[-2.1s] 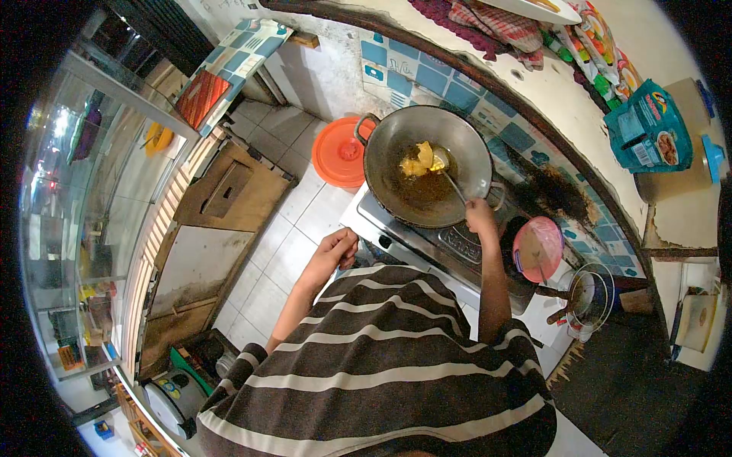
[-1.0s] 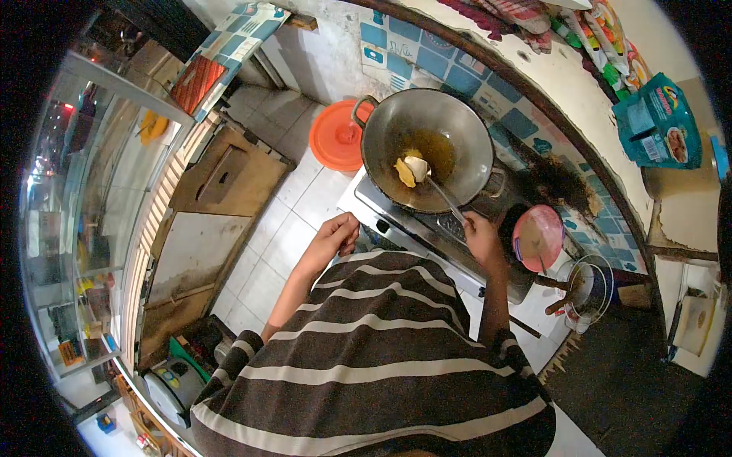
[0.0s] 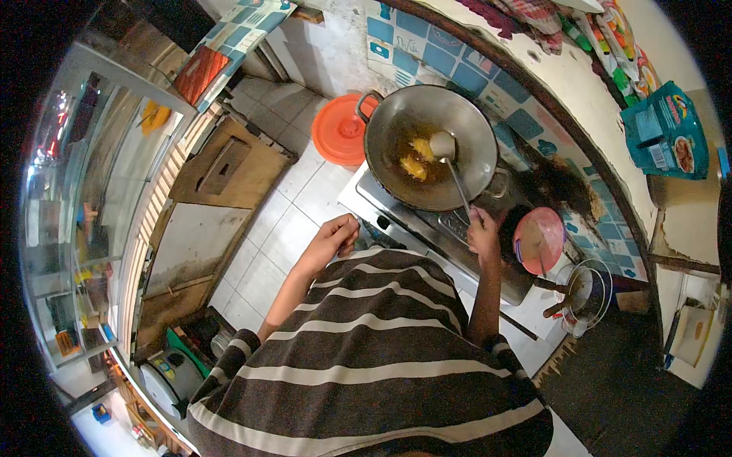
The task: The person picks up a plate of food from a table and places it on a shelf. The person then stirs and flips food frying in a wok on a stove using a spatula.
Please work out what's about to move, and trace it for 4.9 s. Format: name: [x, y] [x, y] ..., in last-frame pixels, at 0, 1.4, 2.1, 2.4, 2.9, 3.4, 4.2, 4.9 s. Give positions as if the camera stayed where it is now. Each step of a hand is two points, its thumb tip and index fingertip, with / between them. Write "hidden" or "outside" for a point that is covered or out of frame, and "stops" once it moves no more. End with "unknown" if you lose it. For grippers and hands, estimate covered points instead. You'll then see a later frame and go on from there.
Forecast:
metal spatula: [453, 170] [455, 181] [445, 183] [457, 176] [445, 176] [418, 151] [436, 170] [448, 180]
left hand: [355, 220]/[353, 236] [349, 243]/[347, 258] [366, 231]/[362, 247] [363, 232]/[359, 248] [364, 231]/[360, 248] [341, 219]/[322, 237] [326, 211]/[315, 213] [315, 202]/[326, 200]
right hand: [472, 212]/[468, 212] [464, 221]/[465, 218] [453, 221]/[459, 209] [462, 217]/[466, 206] [454, 212]/[456, 201] [434, 200]/[432, 189] [435, 228]/[442, 212] [446, 231]/[454, 213]

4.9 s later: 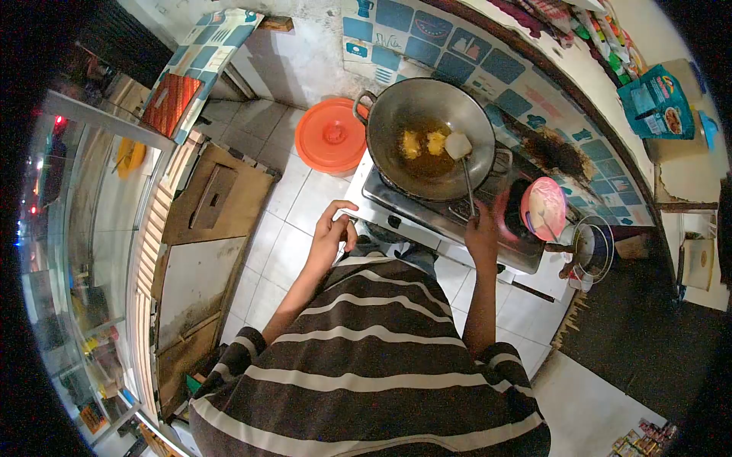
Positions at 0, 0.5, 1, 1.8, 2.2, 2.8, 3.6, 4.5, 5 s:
metal spatula: [465, 169] [463, 170] [480, 167] [473, 152] [462, 161] [448, 179] [457, 186] [472, 169] [466, 181]
left hand: [346, 215]/[356, 210] [344, 215]/[357, 206] [359, 212]/[374, 208] [400, 211]/[410, 214] [390, 215]/[400, 232] [371, 215]/[381, 243] [369, 219]/[378, 244] [374, 215]/[383, 242] [375, 216]/[384, 242]
right hand: [473, 217]/[476, 200] [472, 218]/[475, 200] [486, 217]/[490, 197] [488, 206]/[489, 193] [479, 207]/[476, 190] [464, 211]/[457, 211] [471, 202]/[461, 203] [492, 170]/[481, 180] [477, 175]/[472, 186]

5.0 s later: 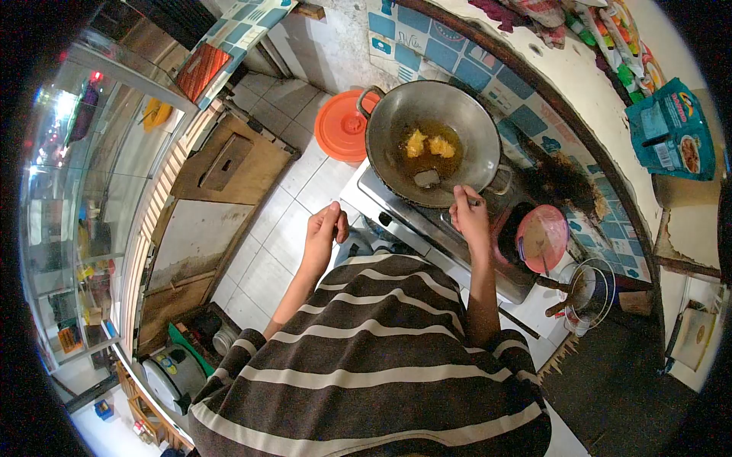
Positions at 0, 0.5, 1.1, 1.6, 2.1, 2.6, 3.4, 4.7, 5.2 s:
metal spatula: [445, 189] [444, 180] [448, 174] [449, 191] [452, 187] [471, 182] [449, 181] [464, 175] [436, 167]
left hand: [333, 204]/[340, 230] [332, 202]/[338, 230] [334, 203]/[339, 230] [338, 209]/[344, 234] [340, 248]/[344, 241] [338, 246]/[340, 239] [336, 245]/[340, 239] [337, 236]/[340, 230] [314, 212]/[318, 206]
right hand: [457, 185]/[452, 196] [456, 181]/[451, 191] [464, 181]/[457, 195] [464, 191]/[458, 204] [469, 190]/[461, 196] [478, 190]/[479, 190] [451, 193]/[450, 191] [470, 198]/[469, 193] [442, 191]/[444, 189]

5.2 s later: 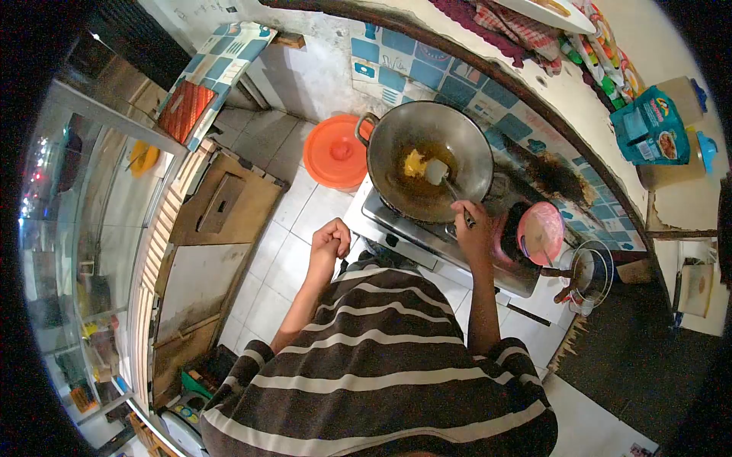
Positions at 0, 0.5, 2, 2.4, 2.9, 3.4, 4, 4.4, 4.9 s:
metal spatula: [448, 187] [450, 180] [439, 201] [454, 197] [455, 194] [452, 194] [448, 201] [444, 196] [444, 187]
left hand: [341, 247]/[345, 240] [322, 245]/[326, 238] [320, 250]/[322, 244] [319, 245]/[319, 240] [327, 234]/[327, 230] [326, 226]/[322, 225] [327, 224]/[329, 217] stops
right hand: [457, 209]/[458, 206] [456, 201]/[458, 199] [449, 203]/[447, 207] [458, 206]/[462, 203] [461, 200]/[466, 199] [462, 198]/[467, 196] [467, 192]/[475, 196] [465, 186]/[468, 195] [461, 187]/[463, 189]

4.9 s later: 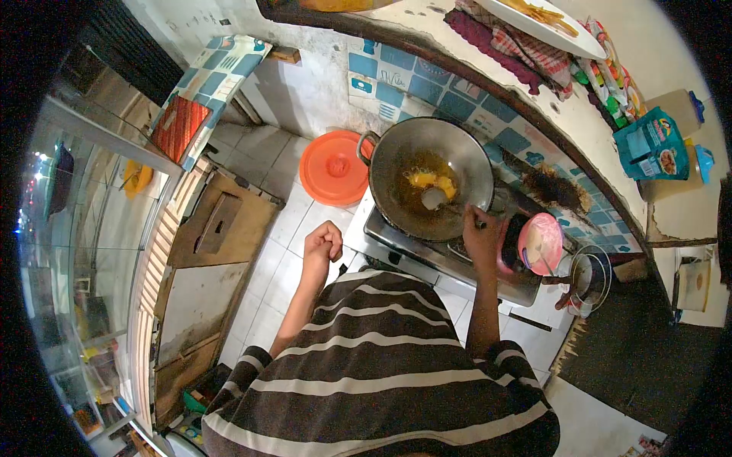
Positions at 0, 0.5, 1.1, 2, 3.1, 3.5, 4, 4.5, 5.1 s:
metal spatula: [451, 208] [459, 192] [467, 195] [463, 194] [456, 187] [450, 195] [447, 211] [447, 212] [473, 215]
right hand: [468, 208]/[469, 209] [466, 212]/[468, 210] [471, 223]/[473, 219] [462, 216]/[463, 213] [456, 215]/[457, 210] [455, 221]/[456, 218] [454, 232]/[456, 231] [451, 232]/[451, 231] [472, 226]/[473, 221]

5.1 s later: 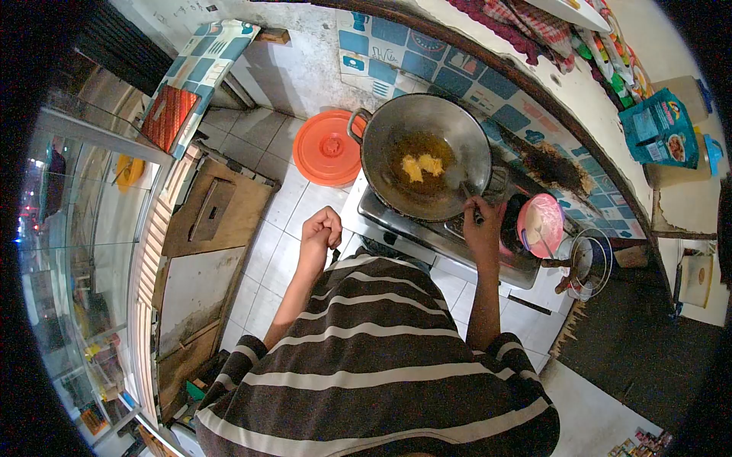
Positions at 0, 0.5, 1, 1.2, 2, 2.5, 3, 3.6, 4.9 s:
metal spatula: [469, 194] [462, 189] [455, 187] [456, 185] [448, 180] [446, 175] [454, 176] [466, 187] [469, 184]
golden fritter: [431, 165] [431, 165] [431, 165] [431, 165] [431, 165] [423, 150] [435, 159] [427, 170] [427, 170]
right hand: [468, 205]/[469, 201] [469, 197]/[472, 196] [467, 190]/[463, 194] [467, 189]/[469, 192] [462, 186]/[462, 188] [472, 187]/[465, 191] [462, 186]/[463, 184] [471, 195]/[474, 191] [468, 203]/[472, 196]

